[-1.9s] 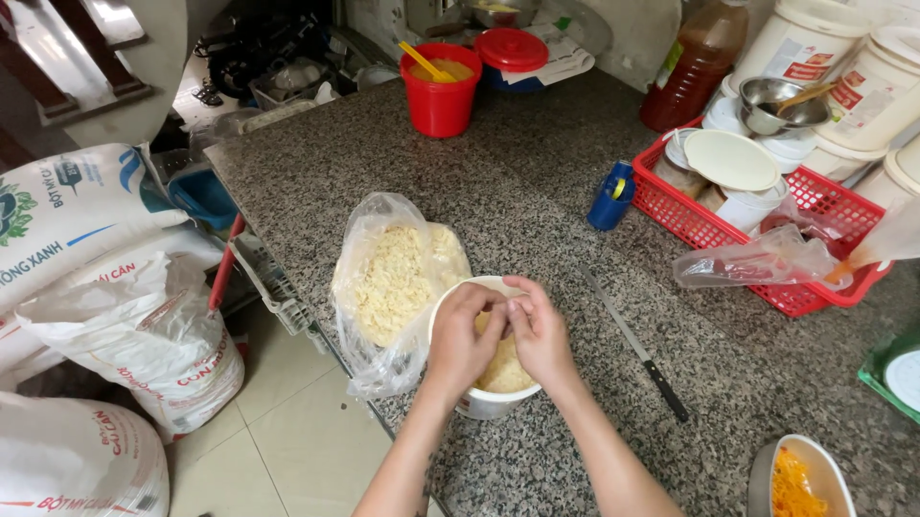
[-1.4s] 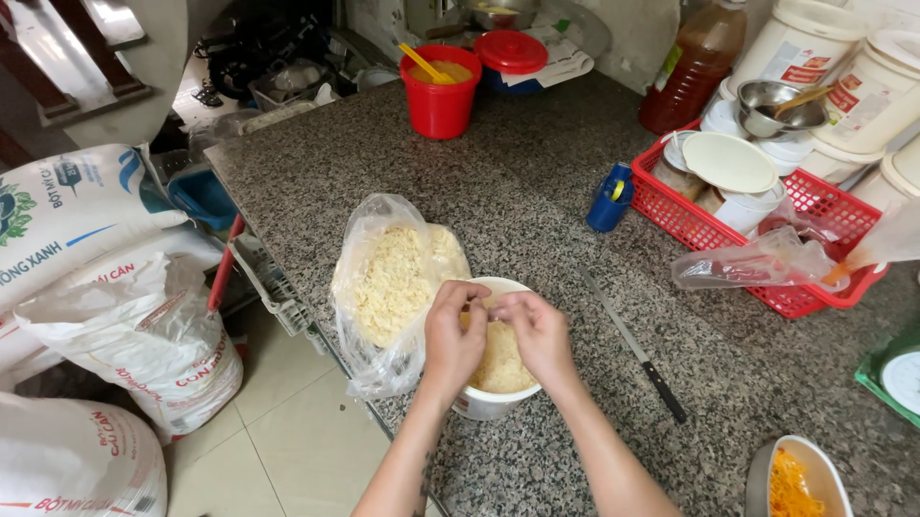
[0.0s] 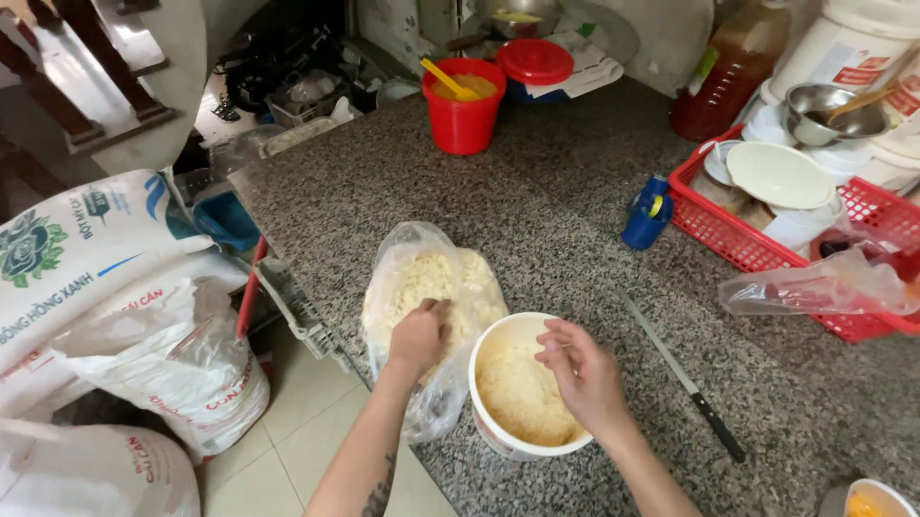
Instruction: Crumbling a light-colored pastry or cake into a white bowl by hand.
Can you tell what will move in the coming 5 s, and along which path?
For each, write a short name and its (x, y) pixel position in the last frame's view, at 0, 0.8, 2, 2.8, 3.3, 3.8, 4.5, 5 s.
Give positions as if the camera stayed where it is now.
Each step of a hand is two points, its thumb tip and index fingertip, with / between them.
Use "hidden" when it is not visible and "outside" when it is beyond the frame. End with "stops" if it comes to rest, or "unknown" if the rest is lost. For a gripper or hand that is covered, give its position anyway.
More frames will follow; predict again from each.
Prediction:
pale yellow pastry piece: hidden (419, 271) (552, 356) (567, 345) (564, 348) (578, 343) stops
left hand: (442, 328)/(447, 303) (421, 278)/(424, 274) (531, 334)/(533, 334) (537, 342)/(535, 348) (538, 348)/(534, 352) (531, 343)/(526, 345) (529, 338)/(529, 346) (523, 335)/(523, 337)
right hand: (551, 345)/(548, 323) (547, 331)/(539, 317) (552, 341)/(535, 334) (547, 334)/(541, 332) (547, 340)/(541, 341) (561, 333)/(553, 331) stops

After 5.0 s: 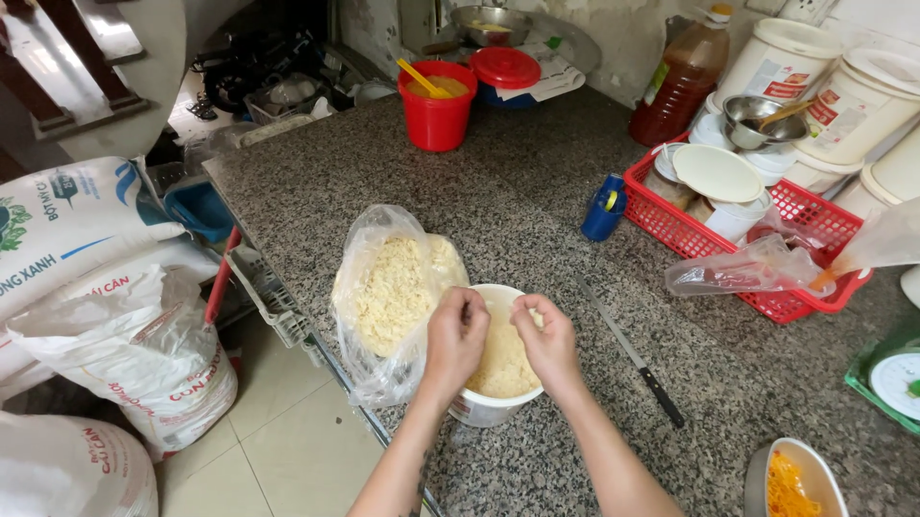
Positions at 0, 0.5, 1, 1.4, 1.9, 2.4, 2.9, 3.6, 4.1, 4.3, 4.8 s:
pale yellow pastry piece: (535, 317) (523, 322) (533, 319) (526, 321) (527, 322) (519, 333) (517, 315) (512, 333) (522, 322) (524, 321) (526, 314)
left hand: (483, 308)/(484, 311) (496, 316)/(494, 320) (488, 311)/(489, 314) (500, 315)/(496, 307) (499, 314)/(503, 314) (510, 329)/(512, 324) (495, 309)/(499, 312) (508, 319)/(507, 317) (494, 315)/(497, 315) (497, 316)/(497, 320) (483, 310)/(488, 319)
right hand: (516, 309)/(512, 307) (502, 314)/(497, 316) (515, 312)/(509, 310) (508, 311)/(501, 312) (514, 306)/(502, 312) (528, 292)/(507, 279) (528, 303)/(512, 285) (515, 306)/(497, 288) (505, 315)/(500, 313) (505, 314)/(502, 312) (516, 306)/(509, 305)

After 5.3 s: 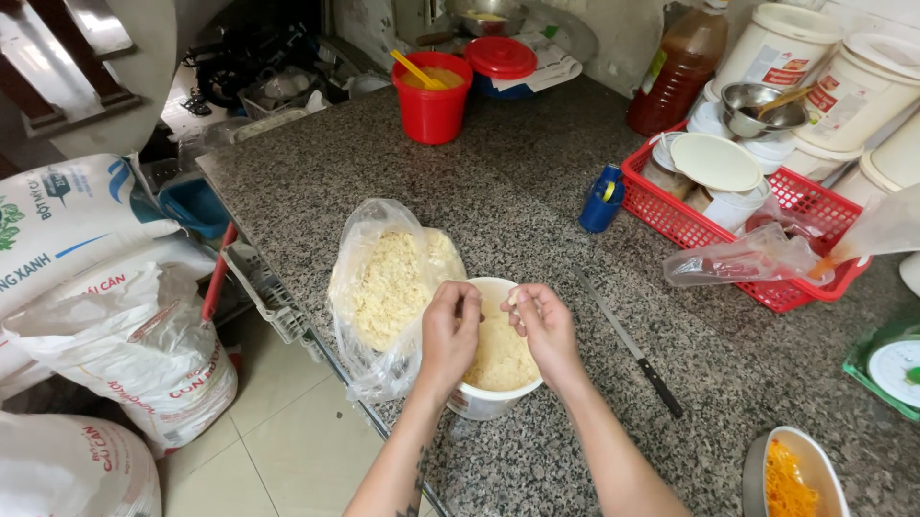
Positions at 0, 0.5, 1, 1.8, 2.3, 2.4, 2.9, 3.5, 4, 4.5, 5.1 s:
left hand: (475, 294)/(482, 304) (479, 299)/(483, 303) (492, 306)/(491, 312) (478, 299)/(483, 309) (466, 296)/(471, 304) (473, 297)/(478, 310) (471, 297)/(474, 300) (468, 293)/(474, 297) (487, 302)/(489, 306) (495, 307)/(491, 313) (473, 294)/(478, 296)
right hand: (522, 293)/(512, 293) (520, 297)/(510, 296) (501, 304)/(498, 292) (515, 298)/(506, 297) (520, 296)/(512, 296) (515, 298)/(509, 297) stops

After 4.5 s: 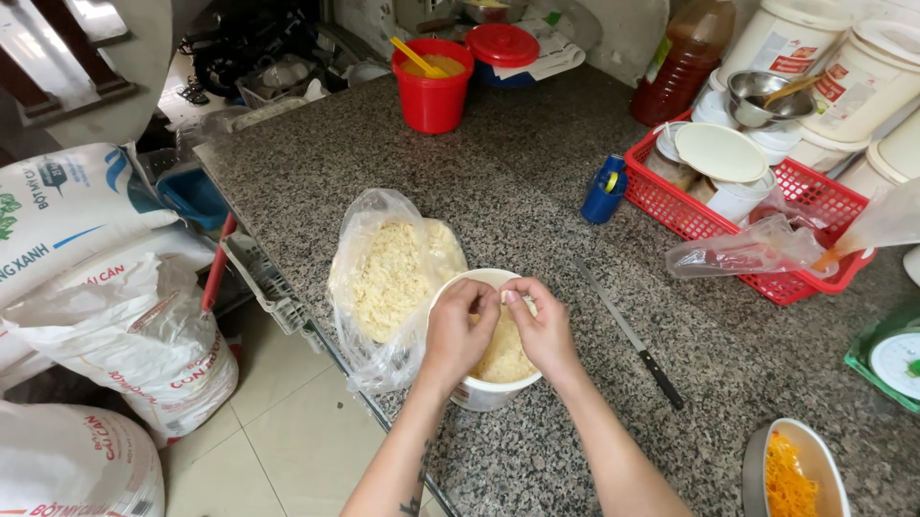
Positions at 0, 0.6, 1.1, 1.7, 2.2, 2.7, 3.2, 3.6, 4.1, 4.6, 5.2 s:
pale yellow pastry piece: (520, 302) (532, 305) (514, 294) (529, 305) (525, 305) (530, 304) (526, 303) (539, 299) (518, 296) stops
left hand: (498, 300)/(494, 306) (476, 287)/(481, 289) (502, 301)/(494, 285) (484, 292)/(488, 292) (493, 298)/(495, 303) (486, 290)/(490, 295) (493, 295)/(496, 303) (471, 283)/(480, 292) (488, 294)/(486, 307) (500, 297)/(498, 303) (497, 297)/(499, 302)
right hand: (509, 295)/(499, 291) (513, 292)/(509, 289) (513, 296)/(509, 296) (508, 298)/(502, 288) (499, 300)/(499, 294) (509, 296)/(504, 293) (503, 298)/(503, 294) (524, 287)/(516, 285) (519, 290)/(517, 267) (515, 291)/(504, 284) (514, 291)/(506, 292)

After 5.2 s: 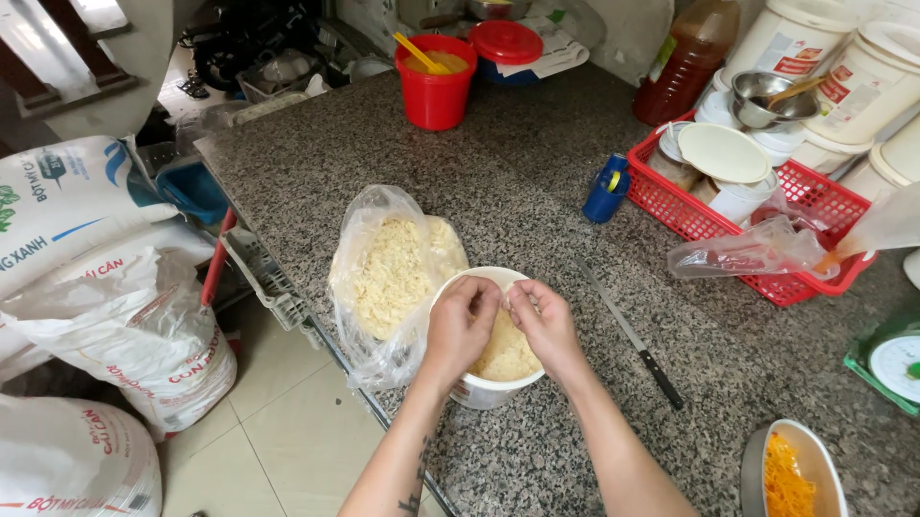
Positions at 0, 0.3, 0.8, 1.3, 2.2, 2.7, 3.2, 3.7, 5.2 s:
left hand: (497, 296)/(499, 301) (494, 290)/(494, 293) (493, 293)/(492, 294) (494, 302)/(494, 304) (490, 289)/(496, 302) (499, 300)/(494, 305) (479, 288)/(486, 294) (492, 298)/(495, 301) (495, 299)/(497, 299)

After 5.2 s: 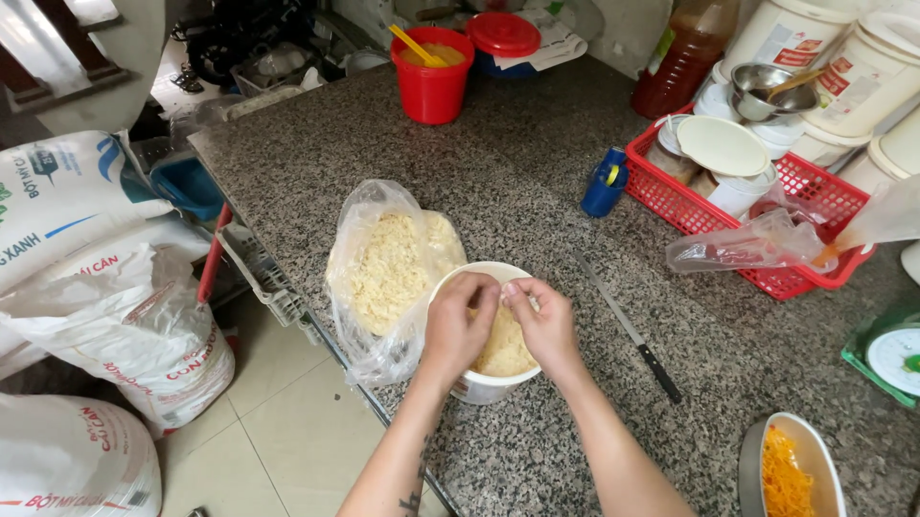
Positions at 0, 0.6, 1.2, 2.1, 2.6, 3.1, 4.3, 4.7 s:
pale yellow pastry piece: (515, 297) (516, 298) (515, 296) (524, 297) (526, 300) (526, 300) (530, 300) (543, 297)
left hand: (495, 292)/(497, 292) (493, 287)/(496, 294) (496, 292)/(495, 298) (488, 286)/(487, 290) (487, 290)/(488, 294) (495, 287)/(496, 294) (489, 285)/(492, 288) (473, 280)/(479, 282)
right hand: (512, 285)/(504, 287) (509, 288)/(501, 289) (511, 284)/(502, 285) (521, 283)/(510, 285) (511, 288)/(504, 293) (509, 291)/(503, 295) (506, 287)/(504, 284) (531, 277)/(521, 280)

